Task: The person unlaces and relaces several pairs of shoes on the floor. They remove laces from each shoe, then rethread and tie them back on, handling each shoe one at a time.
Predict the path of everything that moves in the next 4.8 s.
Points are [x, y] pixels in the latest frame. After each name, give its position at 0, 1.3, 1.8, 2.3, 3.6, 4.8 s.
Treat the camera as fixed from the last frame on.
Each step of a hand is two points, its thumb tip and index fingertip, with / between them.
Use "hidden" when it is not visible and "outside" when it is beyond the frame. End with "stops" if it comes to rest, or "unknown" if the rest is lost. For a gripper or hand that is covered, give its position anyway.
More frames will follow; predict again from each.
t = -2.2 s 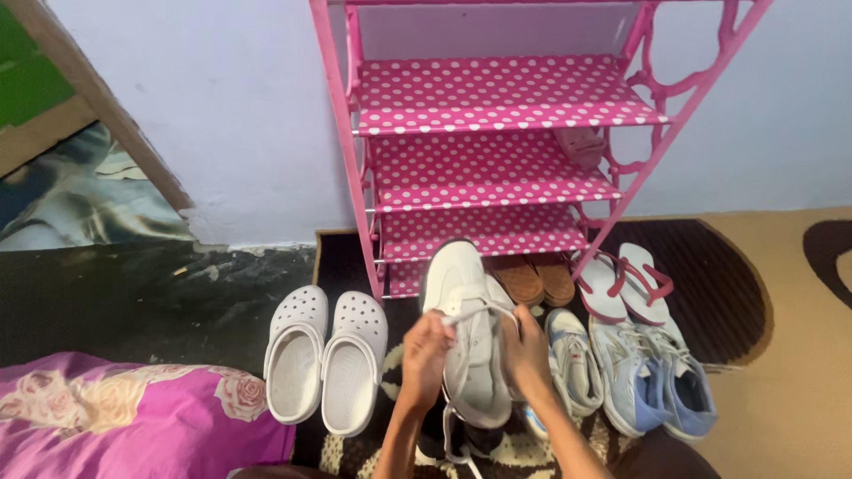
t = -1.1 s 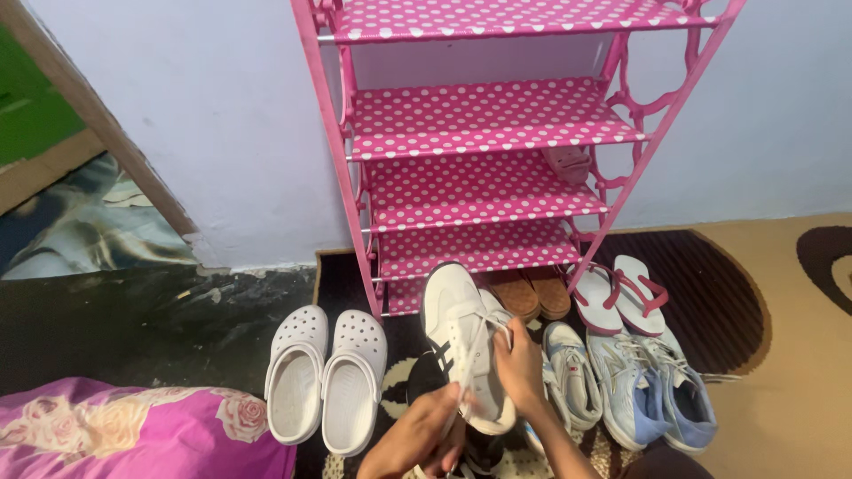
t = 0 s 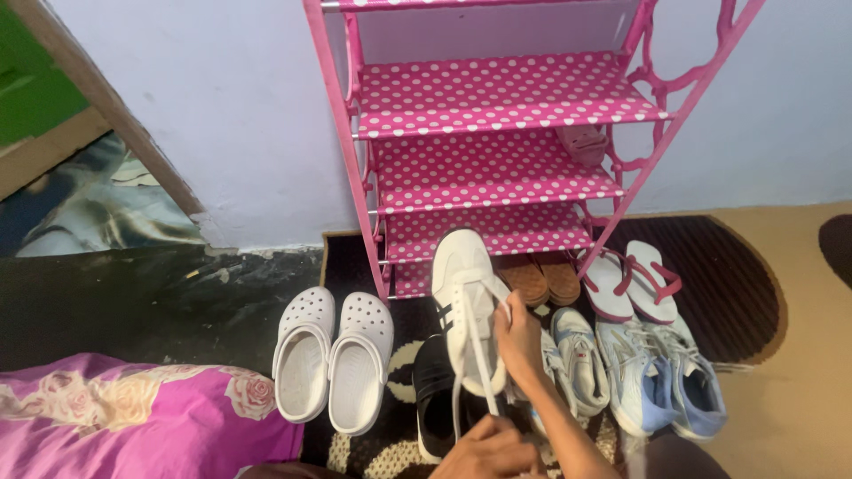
white sneaker with black stripes: [470, 313] [423, 320] [439, 324] [441, 325] [477, 338] [477, 335]
white shoelace: [477, 349] [433, 335] [461, 240] [499, 283] [485, 286] [494, 299]
left hand: outside [411, 347]/[395, 310] [422, 361]/[414, 298] [426, 365]/[414, 303] [452, 364]/[453, 309] [459, 369]/[464, 316]
right hand: [497, 309]/[502, 310] [433, 309]/[425, 297] [500, 205]/[491, 205] [553, 196]/[523, 229] [491, 241]/[485, 240] [497, 315]/[504, 296]

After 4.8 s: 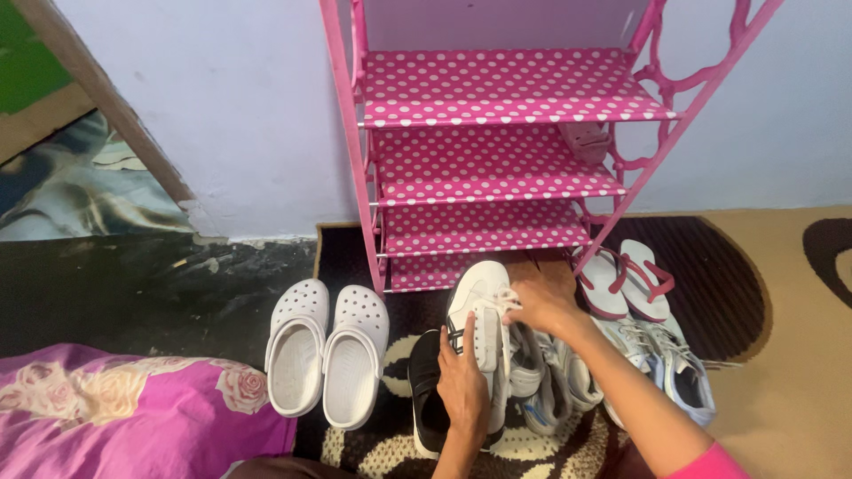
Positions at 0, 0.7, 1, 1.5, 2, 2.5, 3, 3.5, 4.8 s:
white sneaker with black stripes: [482, 335] [477, 331] [447, 333] [430, 331] [417, 327] [414, 330] [403, 332] stops
white sneaker: [524, 357] [524, 357] [524, 357] [511, 322] [482, 307] [476, 317] [474, 320] [474, 320] hidden
white and light blue sneaker: [547, 392] [547, 392] [547, 392] [547, 392] [547, 392] [547, 392] [547, 372] [568, 380] [466, 316]
white shoelace: [505, 301] [513, 275] [409, 304] stops
white shoelace: hidden hidden hidden hidden [545, 356] [545, 356] [545, 356] [545, 356] [467, 311]
left hand: [462, 369]/[468, 316] [461, 362]/[456, 315] [440, 348]/[432, 321] [413, 324]/[412, 311] [397, 321]/[402, 302] [404, 322]/[391, 313] [493, 376]/[484, 346] [509, 376]/[489, 340] [443, 353]/[425, 306]
right hand: [500, 315]/[508, 296] [538, 244]/[517, 241] [463, 346]/[468, 320] [516, 393]/[514, 364] [481, 370]/[477, 347] [470, 384]/[477, 328] [558, 396]/[567, 373] [586, 378]/[590, 359] [480, 325]/[476, 316]

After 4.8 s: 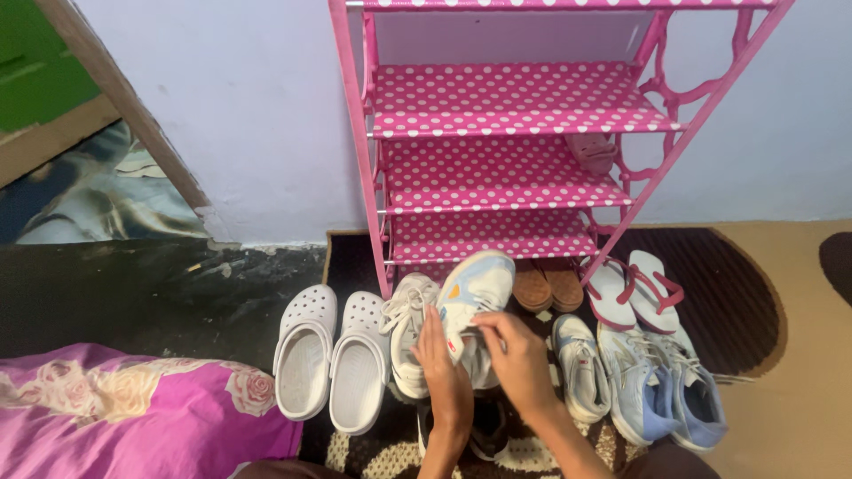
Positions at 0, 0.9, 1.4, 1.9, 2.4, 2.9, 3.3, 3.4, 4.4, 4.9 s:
white and light blue sneaker: [473, 313] [465, 311] [470, 312] [466, 315] [464, 319] [466, 318] [463, 315] [464, 314] [457, 316] [454, 316]
white shoelace: [473, 314] [468, 319] [475, 318] [471, 307] [466, 316] [482, 304] [494, 317] [472, 311] [460, 307] [467, 337]
left hand: [448, 355]/[431, 308] [440, 338]/[422, 311] [451, 345]/[427, 315] [449, 347]/[427, 314] [447, 351]/[425, 318] [449, 351]/[429, 318] [446, 347]/[427, 315] stops
right hand: [485, 327]/[482, 318] [523, 351]/[482, 362] [490, 323]/[485, 334] [492, 323]/[492, 317] [474, 320]/[475, 323] [518, 285]/[509, 308] [508, 309]/[496, 324] [490, 320]/[491, 320] [463, 327]/[471, 327] [483, 322]/[479, 345]

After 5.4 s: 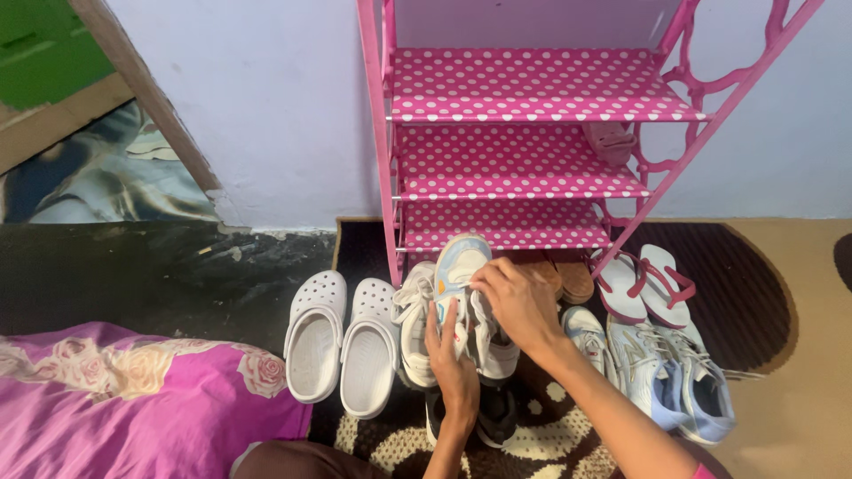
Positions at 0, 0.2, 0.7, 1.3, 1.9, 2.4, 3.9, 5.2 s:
white and light blue sneaker: [471, 306] [473, 304] [487, 291] [497, 305] [494, 315] [501, 305] [550, 347] [553, 373]
white and light blue sneaker: [587, 339] [587, 339] [587, 339] [587, 339] [587, 339] [587, 339] [598, 349] [507, 297]
white shoelace: [473, 290] [479, 285] [500, 278] [552, 253] [692, 203] [495, 266] [546, 334] [546, 334]
left hand: [460, 350]/[456, 301] [464, 355]/[459, 298] [479, 339]/[452, 291] [498, 347]/[459, 293] [486, 349]/[449, 307] [483, 334]/[457, 300] [541, 364]/[518, 347] [477, 323]/[462, 298]
right hand: [474, 288]/[480, 282] [483, 278]/[488, 275] [520, 271]/[508, 273] [593, 218]/[582, 218] [753, 65]/[756, 72] [525, 216]/[512, 227] [586, 395]/[601, 369] [507, 362]/[522, 348]

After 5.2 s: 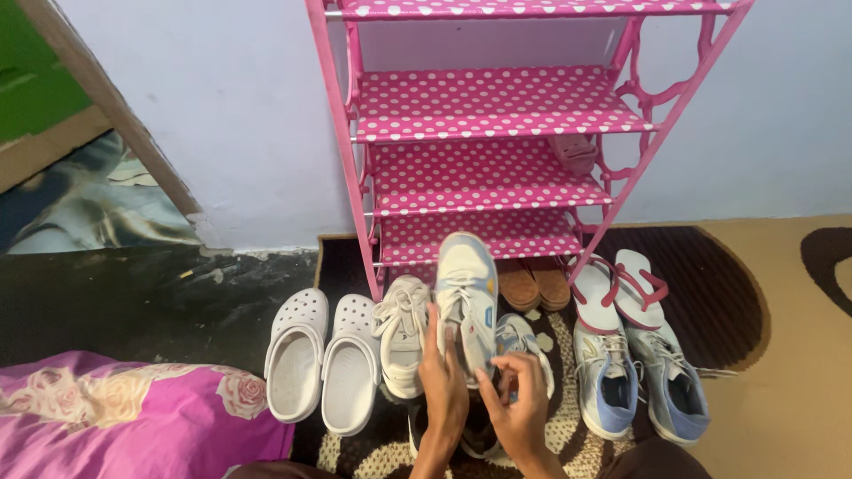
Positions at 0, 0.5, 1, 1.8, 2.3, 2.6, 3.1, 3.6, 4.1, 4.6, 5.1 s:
white and light blue sneaker: [467, 306] [457, 307] [459, 304] [455, 311] [449, 308] [457, 311] [454, 317] [457, 319] [453, 313] [462, 322] [465, 322]
white shoelace: [465, 293] [465, 293] [458, 294] [479, 300] [453, 306] [460, 310] [460, 311] [443, 347] [467, 294] [478, 312] [487, 314]
left hand: [450, 334]/[436, 309] [429, 330]/[421, 304] [441, 333]/[438, 310] [425, 326]/[429, 311] [433, 334]/[431, 315] [426, 337]/[429, 321] [427, 338]/[430, 323] [437, 349]/[440, 330] [426, 340]/[428, 320] [432, 339]/[432, 321] [434, 342]/[437, 327]
right hand: [480, 371]/[493, 355] [490, 344]/[499, 328] [457, 316]/[449, 301] [532, 274]/[532, 308] [459, 324]/[463, 314] [467, 319]/[469, 332] [477, 318]/[472, 330] [462, 318]/[455, 308] [493, 287]/[486, 288] [497, 307]/[491, 304] [558, 285]/[543, 283]

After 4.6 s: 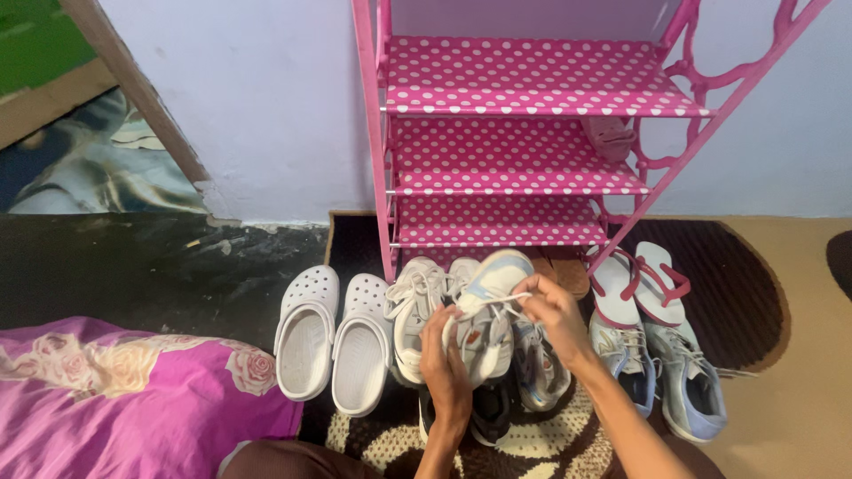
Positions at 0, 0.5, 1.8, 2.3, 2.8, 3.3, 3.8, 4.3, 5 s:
white and light blue sneaker: [489, 313] [491, 312] [491, 310] [486, 309] [477, 314] [471, 308] [475, 298] [483, 311] [504, 325]
white shoelace: [499, 301] [507, 303] [496, 297] [487, 302] [487, 313] [450, 336] [460, 327] [478, 313] [564, 257]
left hand: [452, 327]/[453, 309] [455, 331]/[458, 315] [456, 333]/[462, 316] [461, 334]/[461, 317] [432, 329]/[440, 317] [438, 329]/[438, 312] [443, 323]/[446, 305] [455, 336]/[460, 318] [468, 358]/[475, 336]
right hand: [521, 296]/[514, 294] [585, 276]/[569, 274] [510, 290]/[516, 285] [497, 315]/[498, 302] [511, 310]/[507, 330] [528, 319]/[519, 332] [483, 288]/[483, 273] [503, 279]/[503, 275] [611, 203]/[607, 202]

